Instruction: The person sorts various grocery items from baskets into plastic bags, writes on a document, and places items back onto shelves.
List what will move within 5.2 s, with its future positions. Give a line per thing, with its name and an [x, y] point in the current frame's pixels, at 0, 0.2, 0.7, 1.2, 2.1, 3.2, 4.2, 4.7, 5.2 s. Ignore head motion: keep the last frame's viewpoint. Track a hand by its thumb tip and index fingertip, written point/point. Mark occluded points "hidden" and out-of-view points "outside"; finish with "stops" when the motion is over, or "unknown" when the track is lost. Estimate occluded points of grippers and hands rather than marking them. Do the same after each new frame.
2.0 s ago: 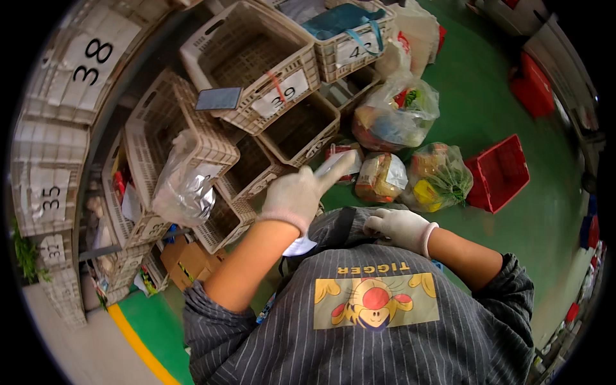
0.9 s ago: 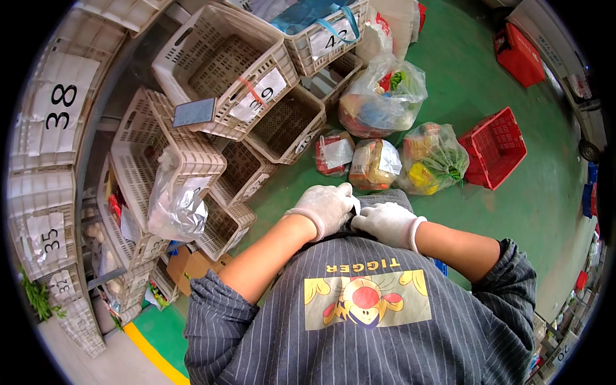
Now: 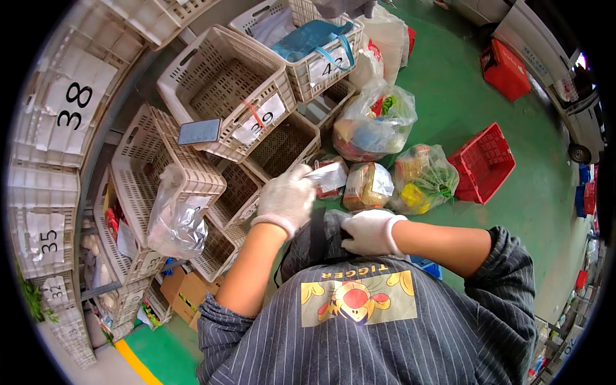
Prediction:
white printed order sheet: [323, 173] [328, 205] hidden hidden hidden [179, 214] [171, 200] [173, 169] [183, 191]
black marker pen: hidden hidden hidden hidden hidden [227, 85] [224, 110] hidden hidden
left hand: [314, 192]/[308, 190] [309, 224]/[310, 217] [348, 218]/[350, 215] [365, 217]/[367, 216] [355, 228]/[355, 226] [180, 232]/[168, 225] [177, 216]/[171, 211] [189, 188]/[188, 189] [189, 196]/[197, 201]
right hand: [352, 238]/[349, 230] [362, 234]/[362, 229] [324, 244]/[325, 243] [321, 235]/[320, 237] [374, 242]/[376, 238] [218, 95]/[220, 91] [222, 123]/[222, 111] [146, 171]/[149, 181] [135, 152]/[154, 160]

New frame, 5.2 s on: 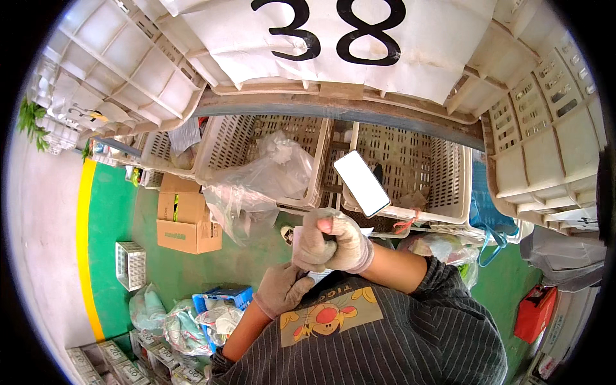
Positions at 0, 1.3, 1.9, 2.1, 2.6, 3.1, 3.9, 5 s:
white printed order sheet: [306, 252] [298, 217] [296, 236] [298, 235] [278, 219] [278, 220] [293, 232] [279, 243]
black marker pen: hidden [359, 213] [361, 212] [366, 209] [360, 249] [335, 267] [350, 205] [309, 252]
left hand: [314, 280]/[308, 270] [217, 241]/[228, 234] [279, 255]/[281, 234] [276, 255]/[282, 232] [267, 254]/[271, 232] [271, 255]/[273, 231] [235, 221]/[245, 203] [243, 234]/[265, 214]
right hand: [323, 215]/[332, 249] [329, 237]/[318, 204] [328, 228]/[322, 201] [336, 222]/[333, 199] [389, 290]/[366, 249] [325, 274]/[333, 262] [339, 220]/[343, 208] [285, 260]/[286, 241]

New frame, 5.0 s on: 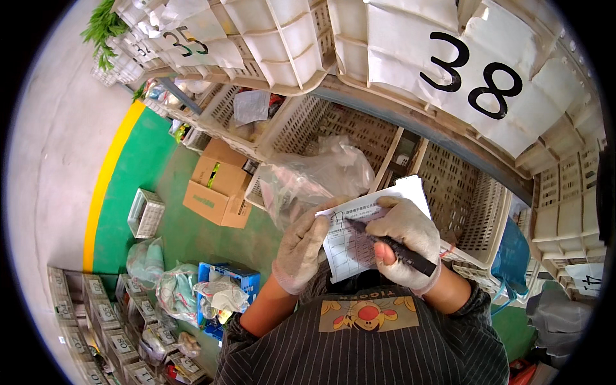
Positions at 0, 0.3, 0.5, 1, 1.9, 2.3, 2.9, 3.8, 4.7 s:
white printed order sheet: [358, 233] [361, 243] [381, 272] [389, 284] [412, 302] [404, 286] [360, 243] [391, 230] [373, 230]
black marker pen: [391, 246] [428, 241] [432, 230] [383, 258] [407, 178] [410, 160] [418, 160] hidden hidden
left hand: [324, 215]/[343, 204] [337, 232]/[347, 213] [354, 276]/[369, 262] [355, 290]/[373, 280] [377, 293]/[382, 285] [362, 301]/[368, 296] [330, 254]/[336, 238] [371, 254]/[379, 239] [364, 260]/[366, 239]
right hand: [367, 248]/[372, 232] [424, 252]/[413, 235] [434, 237]/[419, 221] [378, 277]/[373, 260] [367, 294]/[363, 293] [405, 180]/[418, 156] [407, 172]/[418, 160] [380, 271]/[384, 269] [372, 268]/[376, 266]

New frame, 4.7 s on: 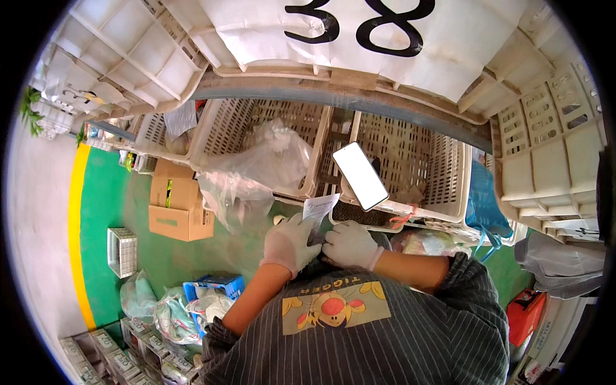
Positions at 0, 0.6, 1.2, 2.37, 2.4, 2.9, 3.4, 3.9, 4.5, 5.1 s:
white printed order sheet: [319, 212] [331, 224] [384, 344] [401, 359] [401, 358] [409, 345] [406, 342] [405, 335] [392, 330] [380, 325]
mesh bag with leafy greens and groceries: hidden [406, 322] [406, 322] [411, 325] [411, 324] [413, 324] [413, 323] [411, 321] [407, 320] [392, 314]
left hand: [318, 246]/[314, 224] [297, 242]/[303, 232] [357, 346]/[365, 332] [402, 339]/[410, 332] [402, 337]/[411, 331] [407, 335]/[412, 331] [408, 336]/[411, 333] [407, 337]/[411, 338] [403, 339]/[406, 340] [388, 329]/[395, 324]
right hand: [329, 251]/[333, 248] [344, 268]/[348, 253] [370, 357]/[371, 352] [390, 360]/[389, 358] [390, 359]/[389, 357] [399, 346]/[404, 343] [397, 340]/[404, 337] [395, 335]/[395, 333] [393, 329]/[390, 327] [373, 337]/[370, 335]

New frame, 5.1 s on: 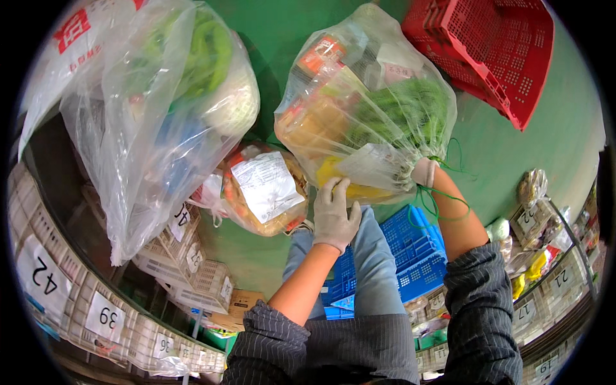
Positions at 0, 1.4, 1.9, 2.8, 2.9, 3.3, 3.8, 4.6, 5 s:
white printed order sheet: [373, 164] [338, 166] [338, 166] hidden hidden hidden hidden hidden hidden
mesh bag with leafy greens and groceries: [366, 111] [413, 107] stops
small clear bag of red packages: [211, 190] [224, 184] [221, 186] [222, 281] [217, 291] [141, 314] outside [266, 334] [303, 338]
clear bag of yellow and orange groceries: [265, 190] [266, 196] [239, 224] [280, 112] [290, 107] [306, 83] [326, 78] [307, 102] [291, 114]
left hand: [354, 203]/[346, 179] [229, 196]/[216, 190] [225, 207]/[226, 205] [237, 307]/[230, 315] [226, 320]/[222, 328] [163, 357]/[160, 370] outside [272, 365]/[260, 369] outside
right hand: [404, 174]/[400, 173] [285, 207]/[297, 183] [259, 243]/[265, 238] [304, 111]/[319, 82] [315, 125]/[330, 71] [309, 144]/[297, 121] [313, 156]/[308, 125] [358, 184]/[375, 139] [330, 299]/[353, 247]

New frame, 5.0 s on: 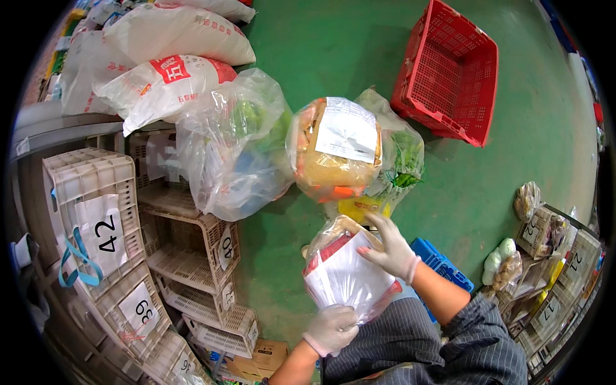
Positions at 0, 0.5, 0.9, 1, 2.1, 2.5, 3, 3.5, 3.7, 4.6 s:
small clear bag of red packages: [348, 271] [309, 155] [273, 134] [271, 135] [258, 159] [258, 168] stops
clear bag of yellow and orange groceries: [337, 149] [342, 145] [345, 141] [340, 141] [336, 168] [321, 181] [236, 367] hidden hidden hidden
left hand: [354, 325]/[348, 325] [310, 221]/[298, 228] [262, 172]/[261, 167] [258, 171]/[257, 165] [284, 193]/[278, 178] [307, 290]/[299, 282] [274, 371]/[278, 371] [308, 371]/[310, 369] [313, 374]/[314, 370] [258, 371]/[259, 366]
right hand: [362, 250]/[370, 215] [360, 163]/[362, 142] [324, 172]/[331, 149] [326, 172]/[330, 145] [331, 205]/[333, 198] [344, 233]/[339, 203] unknown

